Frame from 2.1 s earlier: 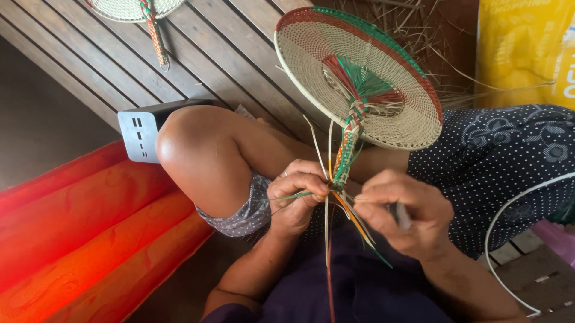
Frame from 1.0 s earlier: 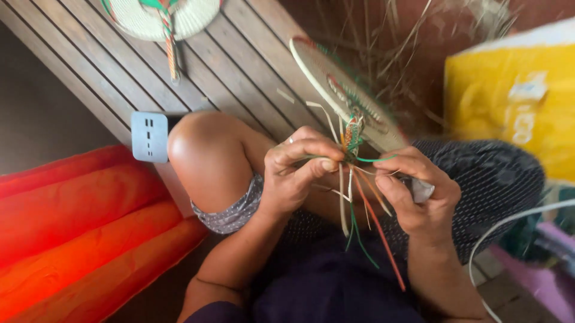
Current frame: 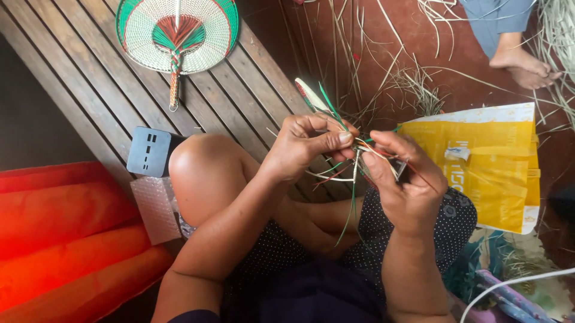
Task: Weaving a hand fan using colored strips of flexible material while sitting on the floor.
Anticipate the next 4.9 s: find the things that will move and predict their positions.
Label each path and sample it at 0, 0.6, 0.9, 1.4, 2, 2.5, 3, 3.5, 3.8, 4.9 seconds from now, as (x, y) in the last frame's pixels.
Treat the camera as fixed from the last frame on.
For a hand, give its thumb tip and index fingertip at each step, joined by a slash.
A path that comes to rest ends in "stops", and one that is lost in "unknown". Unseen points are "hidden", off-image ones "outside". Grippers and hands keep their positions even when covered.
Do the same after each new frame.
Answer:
small knife: (400, 169) (419, 133) (409, 147) (407, 152) (414, 153) (409, 154) (400, 150) (394, 150) (405, 150) (398, 149)
left hand: (350, 137)/(347, 141) (345, 132)/(348, 138) (343, 132)/(349, 134) (344, 132)/(348, 133) (343, 132)/(348, 135) (340, 131)/(346, 133) (340, 132)/(345, 133) (341, 127)/(345, 138) (341, 132)/(343, 140) (347, 144)/(347, 142)
right hand: (365, 151)/(374, 132) (384, 129)/(379, 125) (374, 143)/(373, 136) (372, 148)/(370, 145) (377, 147)/(376, 142) (370, 148)/(369, 140) (363, 146)/(367, 131) (359, 142)/(356, 137) (369, 139)/(365, 136) (366, 138)/(362, 137)

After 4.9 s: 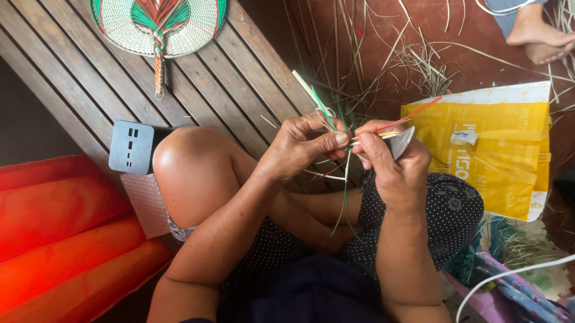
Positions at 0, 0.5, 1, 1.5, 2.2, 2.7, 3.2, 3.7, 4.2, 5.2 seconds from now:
woven fan with loose strips at the handle: (332, 120) (334, 120) (347, 130) (351, 130) (335, 153) (325, 154) (323, 151) (317, 151) (328, 151) (274, 143)
small knife: (401, 144) (404, 157) (330, 206) (323, 215) (358, 222) (348, 218) (358, 212) (346, 218) (323, 252) (312, 205)
left hand: (345, 139)/(345, 135) (333, 132)/(335, 137) (335, 142)/(335, 145) (321, 153)/(323, 161) (303, 192)/(306, 192) (304, 196)/(307, 194) (300, 188)/(304, 187) (298, 189)/(302, 187) (301, 199)/(304, 200) (289, 247)/(286, 241)
right hand: (366, 133)/(361, 131) (365, 142)/(359, 138) (314, 177)/(312, 169) (306, 192)/(302, 188) (324, 221)/(326, 197) (319, 204)/(318, 193) (321, 205)/(322, 192) (315, 206)/(321, 189) (300, 236)/(296, 215) (302, 209)/(298, 198)

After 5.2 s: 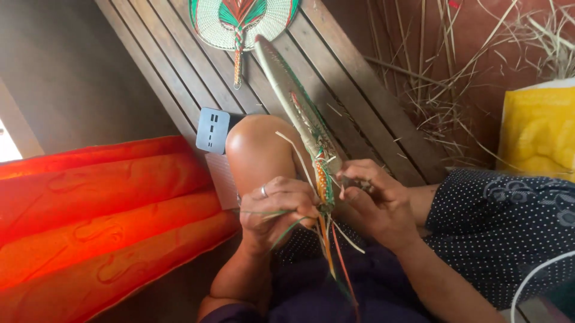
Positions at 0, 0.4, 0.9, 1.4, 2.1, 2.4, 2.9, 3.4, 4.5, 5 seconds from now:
woven fan with loose strips at the handle: (304, 117) (308, 118) (306, 119) (330, 118) (331, 115) (327, 117) (333, 114) (337, 110) (360, 108) (395, 112)
small knife: (356, 184) (371, 195) (369, 201) (393, 201) (420, 201) (409, 209) (398, 206) (395, 201) (428, 208) (442, 220)
left hand: (312, 220)/(314, 215) (316, 224)/(317, 216) (328, 226)/(328, 217) (365, 220)/(368, 212) (373, 233)/(369, 222) (365, 235)/(361, 225) (358, 231)/(351, 226) (358, 228)/(353, 220) (388, 218)/(388, 214) (410, 221)/(412, 209)
right hand: (344, 187)/(341, 175) (351, 197)/(344, 175) (351, 213)/(347, 181) (382, 206)/(377, 182) (408, 218)/(415, 195) (398, 228)/(401, 209) (386, 228)/(388, 206) (373, 223)/(379, 200) (400, 206)/(397, 198) (423, 224)/(425, 210)

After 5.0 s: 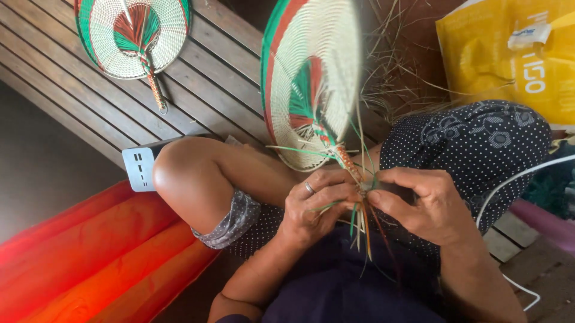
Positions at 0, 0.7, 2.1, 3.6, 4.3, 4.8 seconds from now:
woven fan with loose strips at the handle: (312, 99) (316, 91) (279, 84) (275, 87) (281, 90) (280, 89)
small knife: (394, 190) (382, 186) (339, 171) (323, 175) (330, 175) (333, 176)
left hand: (359, 203)/(356, 192) (349, 195)/(349, 188) (288, 187)/(286, 186) (304, 192)/(299, 185) (311, 194)/(305, 184) (306, 193)/(308, 184)
right hand: (377, 200)/(375, 184) (358, 186)/(355, 175) (339, 185)/(337, 163) (321, 177)/(318, 165) (323, 184)/(324, 164) (317, 184)/(317, 165)

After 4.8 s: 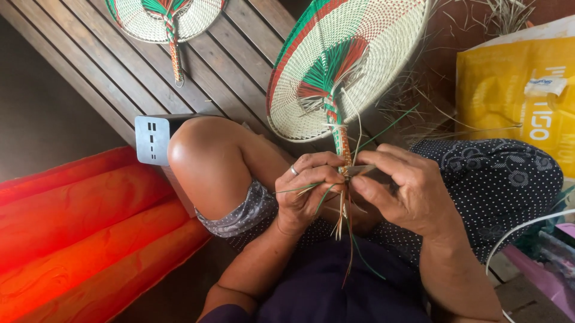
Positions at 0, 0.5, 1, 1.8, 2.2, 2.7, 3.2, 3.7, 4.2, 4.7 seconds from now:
woven fan with loose strips at the handle: (336, 76) (339, 76) (342, 76) (343, 76) (343, 76) (343, 77) (344, 78) (344, 80) (349, 74) (337, 74)
small knife: (368, 172) (369, 172) (370, 169) (369, 172) (372, 171) (372, 171) (371, 171) (372, 172) (375, 175) (347, 163)
left hand: (342, 184)/(343, 177) (342, 182)/(343, 177) (343, 182)/(343, 177) (348, 182)/(347, 175) (348, 181)/(348, 176) (349, 181)/(349, 175) (351, 181)/(350, 175) (357, 180)/(353, 175) (356, 177)/(354, 171) (326, 180)/(324, 175)
right hand: (353, 177)/(351, 159) (347, 188)/(352, 150) (359, 172)/(352, 155) (355, 174)/(361, 180) (351, 173)/(363, 165) (354, 174)/(365, 168) (354, 177)/(367, 164) (359, 179)/(369, 180) (364, 180)/(372, 183) (356, 160)/(354, 168)

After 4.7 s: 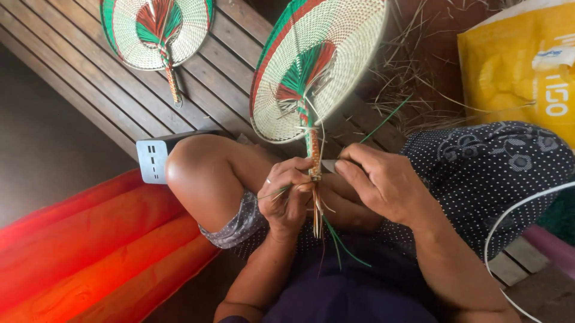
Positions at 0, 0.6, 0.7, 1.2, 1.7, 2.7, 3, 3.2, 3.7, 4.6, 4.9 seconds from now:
woven fan with loose strips at the handle: (311, 81) (309, 82) (310, 82) (316, 83) (318, 84) (322, 83) (322, 85) (320, 82) (297, 72) (253, 122) (257, 126)
small knife: (332, 166) (339, 168) (339, 168) (344, 168) (346, 169) (346, 170) (347, 171) (350, 172) (396, 171) (385, 118) (397, 115)
left hand: (310, 185)/(310, 180) (316, 186)/(316, 178) (318, 186)/(316, 180) (322, 186)/(320, 180) (326, 183)/(324, 178) (330, 183)/(329, 179) (331, 184)/(330, 179) (327, 184)/(329, 178) (281, 157)/(283, 151) (292, 96)/(291, 93) (220, 71)/(273, 50)
right hand: (341, 162)/(340, 170) (324, 172)/(336, 173) (322, 174)/(336, 172) (327, 172)/(340, 170) (336, 172)/(350, 178) (332, 171)/(346, 178) (338, 171)/(347, 183) (338, 178)/(345, 185) (354, 172)/(370, 145) (320, 95)/(340, 73) (340, 98)/(340, 82)

